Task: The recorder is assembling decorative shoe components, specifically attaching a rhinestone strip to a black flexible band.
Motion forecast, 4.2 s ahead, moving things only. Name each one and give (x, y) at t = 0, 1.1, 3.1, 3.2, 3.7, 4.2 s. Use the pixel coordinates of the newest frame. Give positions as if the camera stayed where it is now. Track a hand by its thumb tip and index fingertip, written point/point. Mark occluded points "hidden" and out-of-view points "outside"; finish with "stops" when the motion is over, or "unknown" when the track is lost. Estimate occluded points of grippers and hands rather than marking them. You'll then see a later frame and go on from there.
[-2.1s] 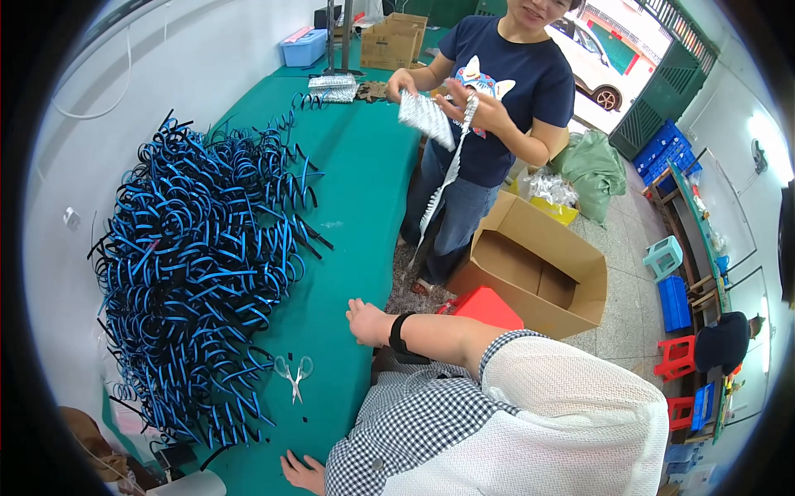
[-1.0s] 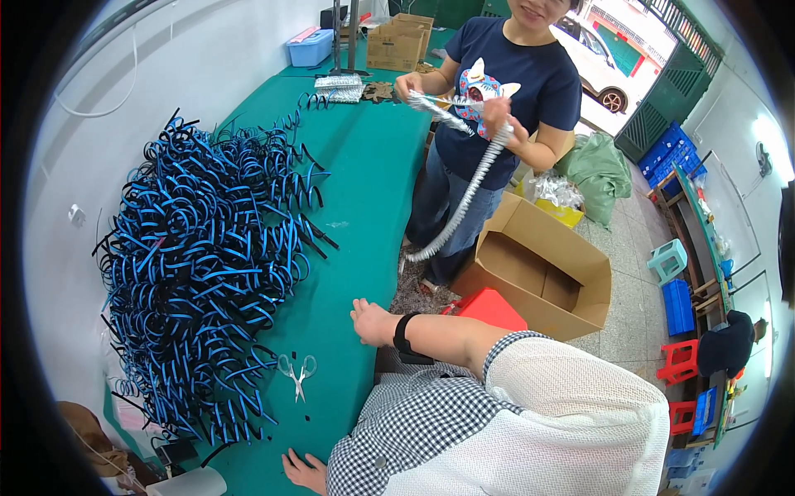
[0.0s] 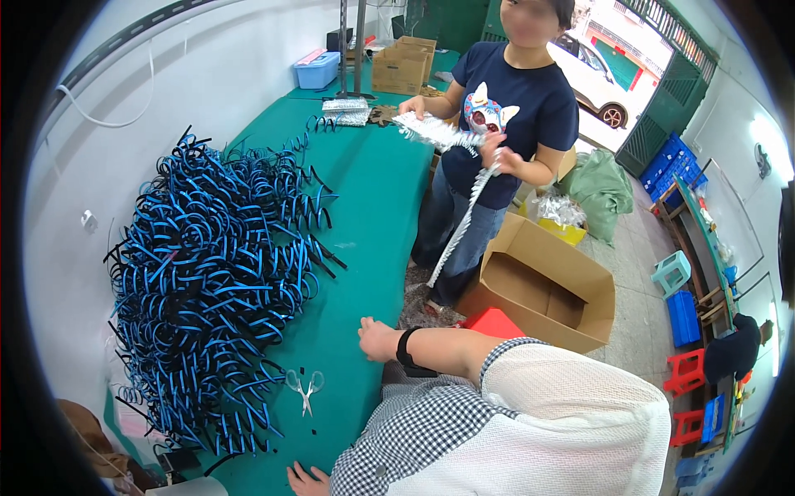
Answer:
left hand: (314, 467)/(293, 463) (317, 460)/(299, 459) (310, 466)/(298, 464) (308, 465)/(299, 465) (299, 463)/(286, 464) (289, 449)/(275, 443)
right hand: (371, 356)/(371, 340) (384, 322)/(371, 296) (376, 355)/(366, 326) (375, 356)/(365, 327) (373, 358)/(362, 331) (369, 359)/(363, 349)

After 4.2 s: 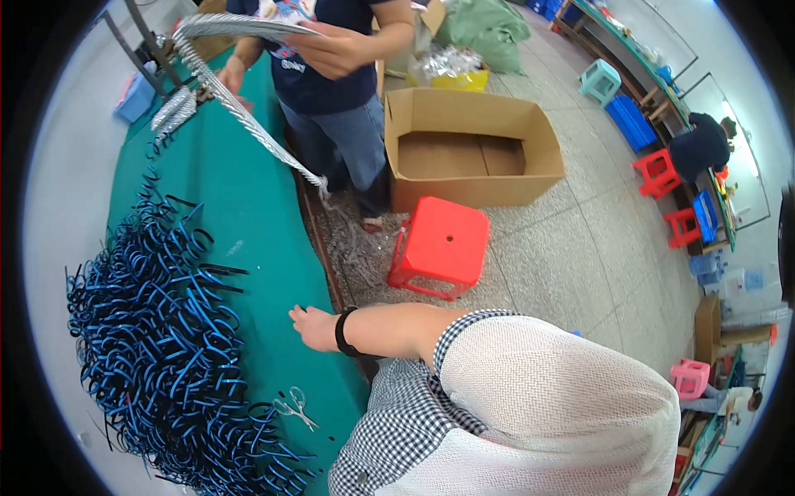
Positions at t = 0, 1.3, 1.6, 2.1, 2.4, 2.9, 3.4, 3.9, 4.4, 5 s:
silver rhinestone strip bundle: (246, 26) (246, 26) (246, 26) (246, 26) (246, 26) (246, 26) (246, 26) (246, 26) (246, 26) (378, 253)
left hand: (336, 451)/(323, 453) (318, 451)/(307, 453) (310, 432)/(299, 434) (287, 379)/(275, 379) (288, 395)/(277, 395) (362, 467)/(350, 472) stops
right hand: (328, 340)/(317, 333) (326, 336)/(310, 325) (332, 334)/(311, 325) (331, 331)/(317, 324) (330, 336)/(318, 326) (331, 339)/(302, 317) (332, 341)/(303, 318) (331, 339)/(303, 318) (332, 340)/(304, 318) (351, 283)/(361, 262)

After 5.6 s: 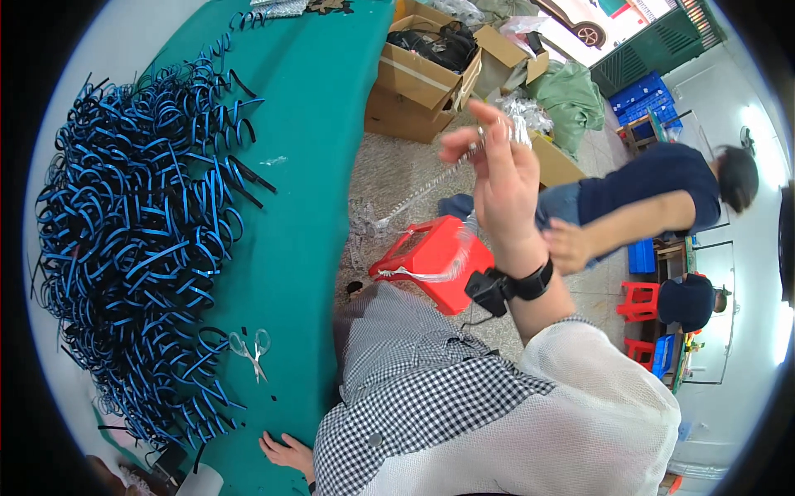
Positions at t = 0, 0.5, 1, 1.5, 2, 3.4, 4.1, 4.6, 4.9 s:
silver rhinestone strip bundle: (503, 134) (294, 92) (326, 213) (329, 250) (328, 244) (347, 238) (349, 232) (346, 239) (349, 240)
clear plastic strip: (432, 273) (426, 283) (424, 287) (422, 290) hidden hidden hidden (409, 299) (406, 270)
left hand: (277, 434)/(263, 435) (308, 281)/(262, 242) (288, 225)/(293, 227) (300, 250)/(299, 252) (296, 253)/(297, 256) stops
right hand: (504, 122)/(467, 108) (266, 158)/(296, 166) (357, 212)/(373, 206) (441, 302)/(442, 303) (395, 271)/(399, 274) (379, 287)/(378, 287) (411, 305)/(414, 303) (418, 295)/(420, 299) (408, 264)/(410, 266)

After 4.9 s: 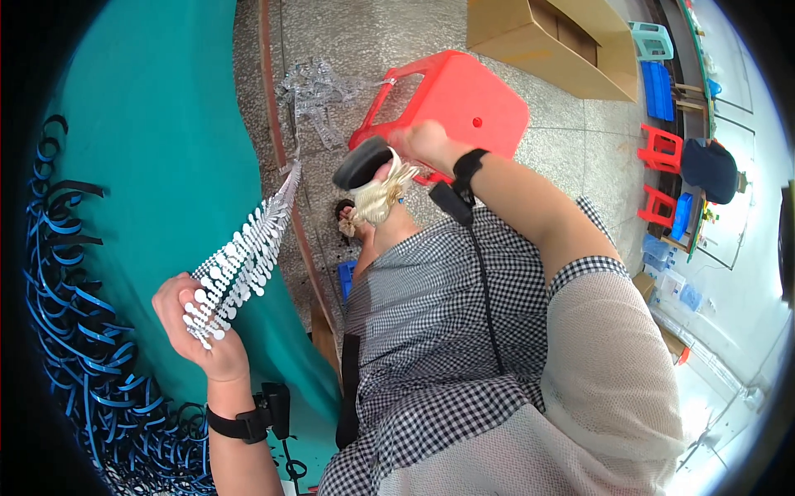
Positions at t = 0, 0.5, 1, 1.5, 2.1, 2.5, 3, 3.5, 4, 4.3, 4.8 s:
silver rhinestone strip bundle: (237, 269) (237, 278) (238, 276) (242, 263) (243, 260) (246, 244) (245, 242) (247, 236) (246, 240) stops
clear plastic strip: (397, 146) (357, 133) (480, 49) (528, 134) (538, 118) (556, 107) (577, 98) (576, 91) (578, 95) (586, 101) (570, 141)
left hand: (189, 291)/(194, 285) (196, 286)/(202, 286) (186, 297)/(196, 287) (200, 276)/(204, 272) (208, 267)/(207, 262) (216, 262)/(209, 255) (213, 246)/(210, 247) (214, 239)/(212, 241) (212, 249)/(210, 246) (217, 252)/(210, 243) (206, 251)/(202, 244)
right hand: (400, 138)/(403, 139) (369, 114)/(362, 119) (504, 51)/(498, 45) (558, 152)/(551, 143) (563, 138)/(554, 126) (574, 123)/(569, 114) (592, 119)/(586, 108) (595, 115)/(587, 103) (592, 119)/(588, 110) (603, 130)/(598, 121) (594, 169)/(589, 158)

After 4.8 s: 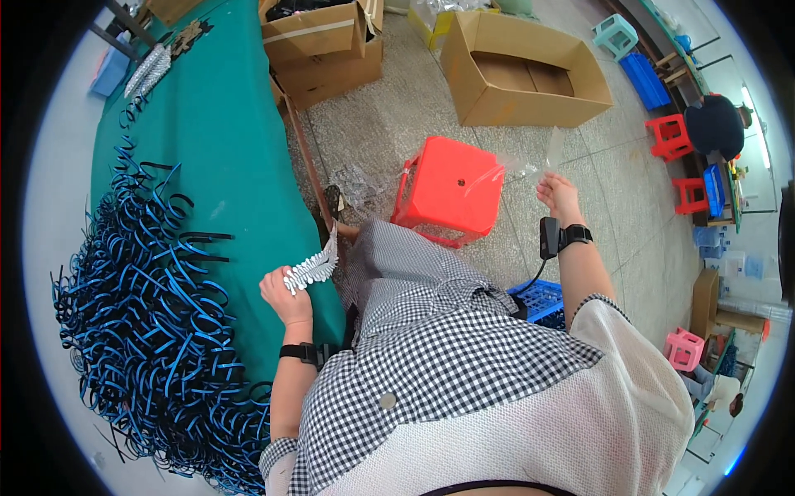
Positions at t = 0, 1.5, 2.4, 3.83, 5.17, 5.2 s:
clear plastic strip: (523, 167) (522, 167) (524, 153) (531, 188) (460, 177) (458, 175)
right hand: (548, 179)/(544, 173) (544, 177)/(540, 172) (547, 158)/(541, 151) (555, 186)/(555, 189) (504, 181)/(500, 175) (499, 177)/(495, 169)

